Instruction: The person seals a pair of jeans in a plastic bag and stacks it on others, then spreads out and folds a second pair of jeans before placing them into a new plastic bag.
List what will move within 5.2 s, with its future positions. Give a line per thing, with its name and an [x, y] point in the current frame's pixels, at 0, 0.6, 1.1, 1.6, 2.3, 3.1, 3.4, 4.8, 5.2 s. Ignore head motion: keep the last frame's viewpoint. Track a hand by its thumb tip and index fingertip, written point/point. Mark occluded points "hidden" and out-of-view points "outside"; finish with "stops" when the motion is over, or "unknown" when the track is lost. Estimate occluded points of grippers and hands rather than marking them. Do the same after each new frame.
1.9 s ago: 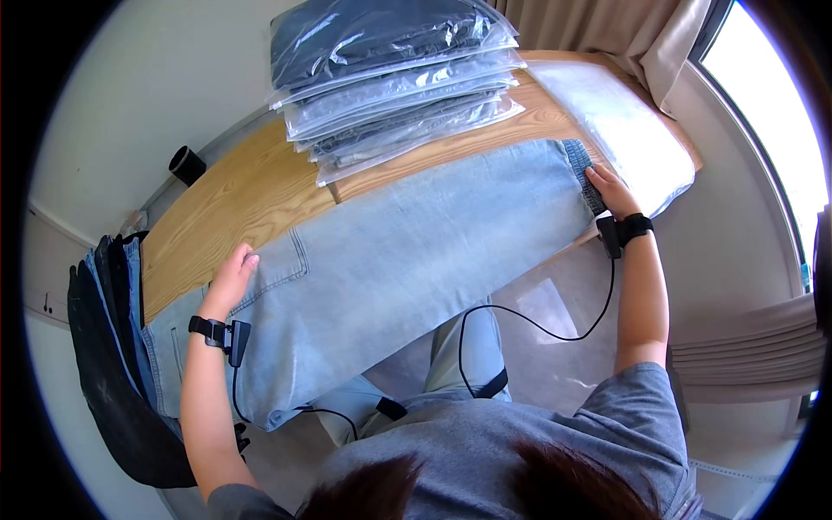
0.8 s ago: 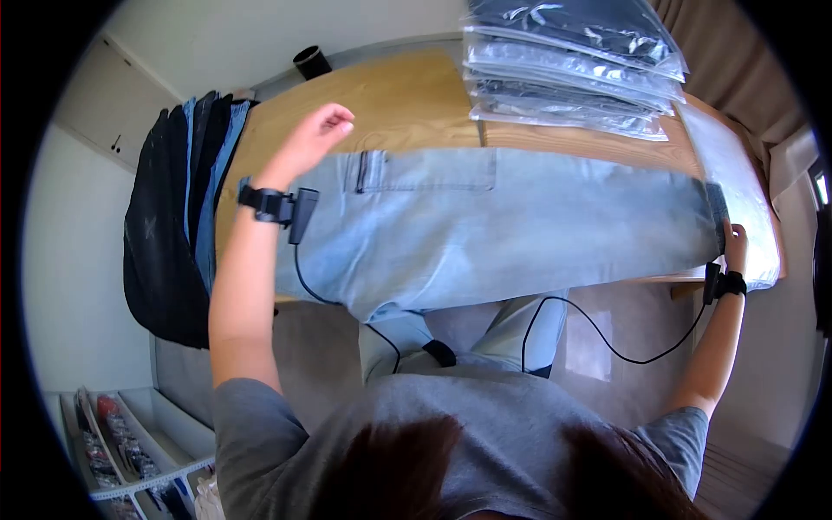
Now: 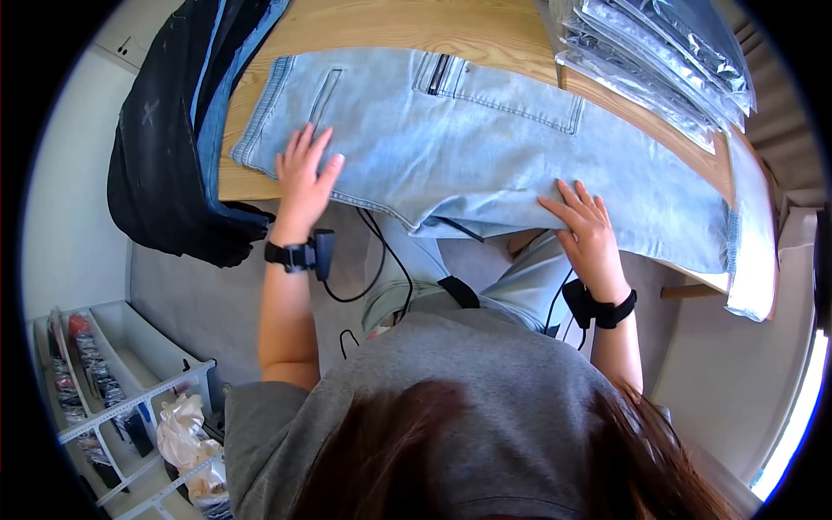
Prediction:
light blue cargo jeans: [491, 153] [483, 151] [485, 154] [485, 154] [487, 155] [487, 155] [490, 156] [472, 138] [478, 133]
left hand: [340, 156]/[328, 127] [188, 304]/[187, 304] [425, 210]/[451, 169] [423, 200]/[453, 187] [389, 225]/[429, 209] [347, 201]/[375, 167] [377, 211]/[408, 182] [290, 168]/[290, 158] [309, 141]/[301, 150]
right hand: [562, 230]/[546, 196] [558, 220]/[545, 197] [517, 255]/[513, 223] [447, 217]/[447, 211] [530, 239]/[531, 225] [536, 231]/[525, 203] [507, 231]/[489, 190] [637, 225]/[631, 213] [626, 203]/[632, 197]

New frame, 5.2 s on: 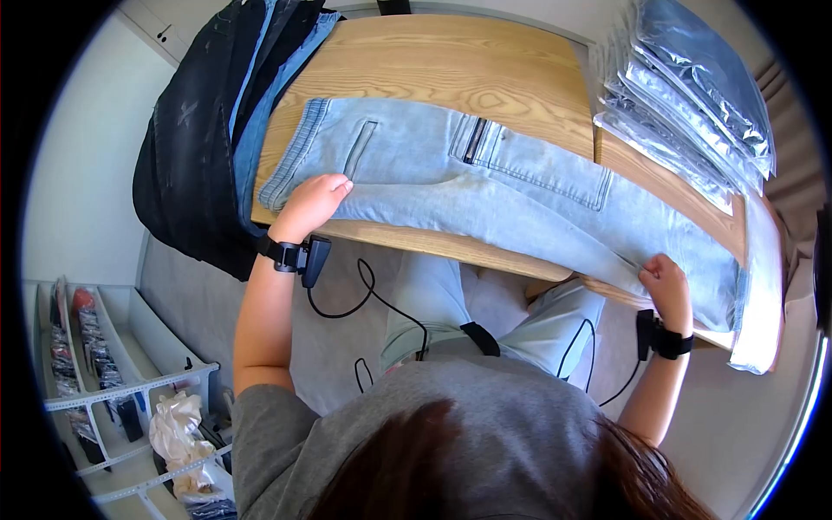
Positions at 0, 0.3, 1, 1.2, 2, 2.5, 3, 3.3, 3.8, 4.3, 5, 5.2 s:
light blue cargo jeans: [514, 192] [506, 192] [490, 195] [503, 191] [580, 222] [582, 222] [552, 213] [550, 207] [488, 187] [492, 186] [509, 197] [509, 197]
left hand: [350, 181]/[341, 188] [350, 184]/[341, 193] [277, 203]/[294, 181] [362, 216]/[387, 181] [487, 238]/[496, 202] [486, 238]/[497, 203] [493, 235]/[500, 199] [493, 235]/[499, 199] [493, 236]/[495, 199] [492, 239]/[501, 190] unknown
right hand: [644, 270]/[650, 264] [512, 206]/[530, 199] [505, 198]/[519, 207] [500, 203]/[518, 208] [716, 318]/[729, 319] [746, 301]/[737, 296] [743, 304]/[736, 300] [730, 237]/[726, 230] [546, 240]/[550, 190] [543, 240]/[538, 203] [656, 306]/[658, 265] [657, 304]/[653, 265]

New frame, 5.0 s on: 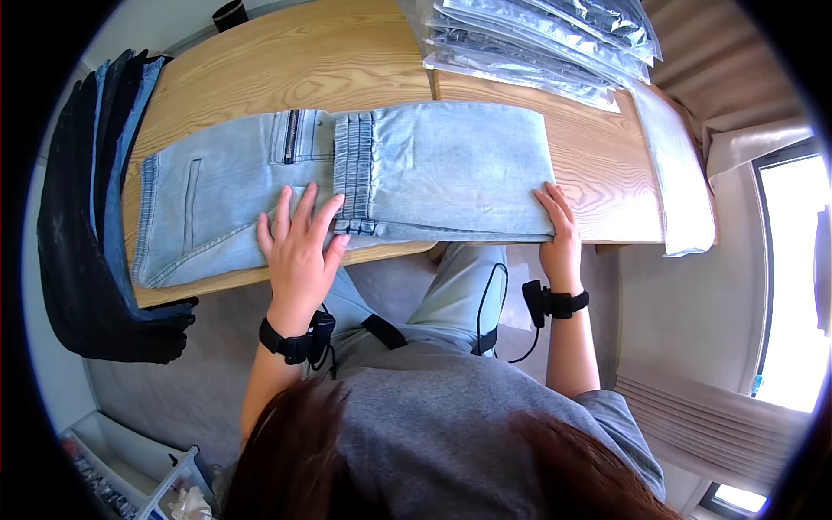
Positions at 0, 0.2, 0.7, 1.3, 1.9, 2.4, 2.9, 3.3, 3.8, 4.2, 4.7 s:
light blue cargo jeans: [351, 179] [352, 180] [351, 179] [357, 179] [314, 182] [292, 186] [292, 186] [294, 188] [329, 179] [458, 171] [444, 171]
right hand: [556, 232]/[541, 190] [556, 230]/[536, 192] [562, 211]/[559, 185] [574, 215]/[568, 184] [347, 238]/[342, 188] [376, 223]/[367, 176] [340, 233]/[332, 186] [338, 239]/[331, 196] [341, 239]/[337, 198] [350, 238]/[340, 215] [374, 252]/[376, 226]

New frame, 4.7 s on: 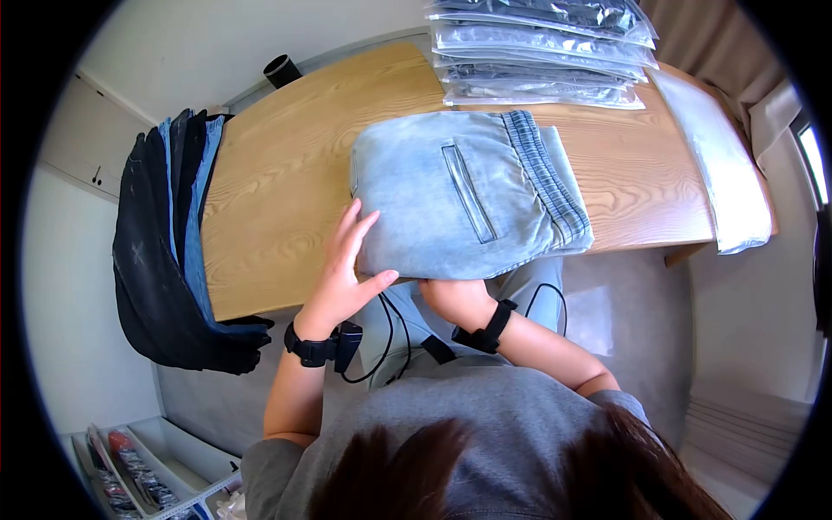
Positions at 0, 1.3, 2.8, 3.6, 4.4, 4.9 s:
light blue cargo jeans: [465, 195] [426, 195] [382, 211] [382, 212] [342, 223] [340, 222]
left hand: [394, 271]/[374, 211] [479, 232]/[458, 197] [376, 228]/[355, 204] [387, 230]/[378, 204] [217, 315]/[214, 313] [209, 264]/[216, 258]
right hand: [415, 272]/[415, 249] [474, 205]/[471, 161] [539, 125]/[540, 127] [544, 136]/[541, 112] [393, 258]/[371, 229] [394, 257]/[374, 227]

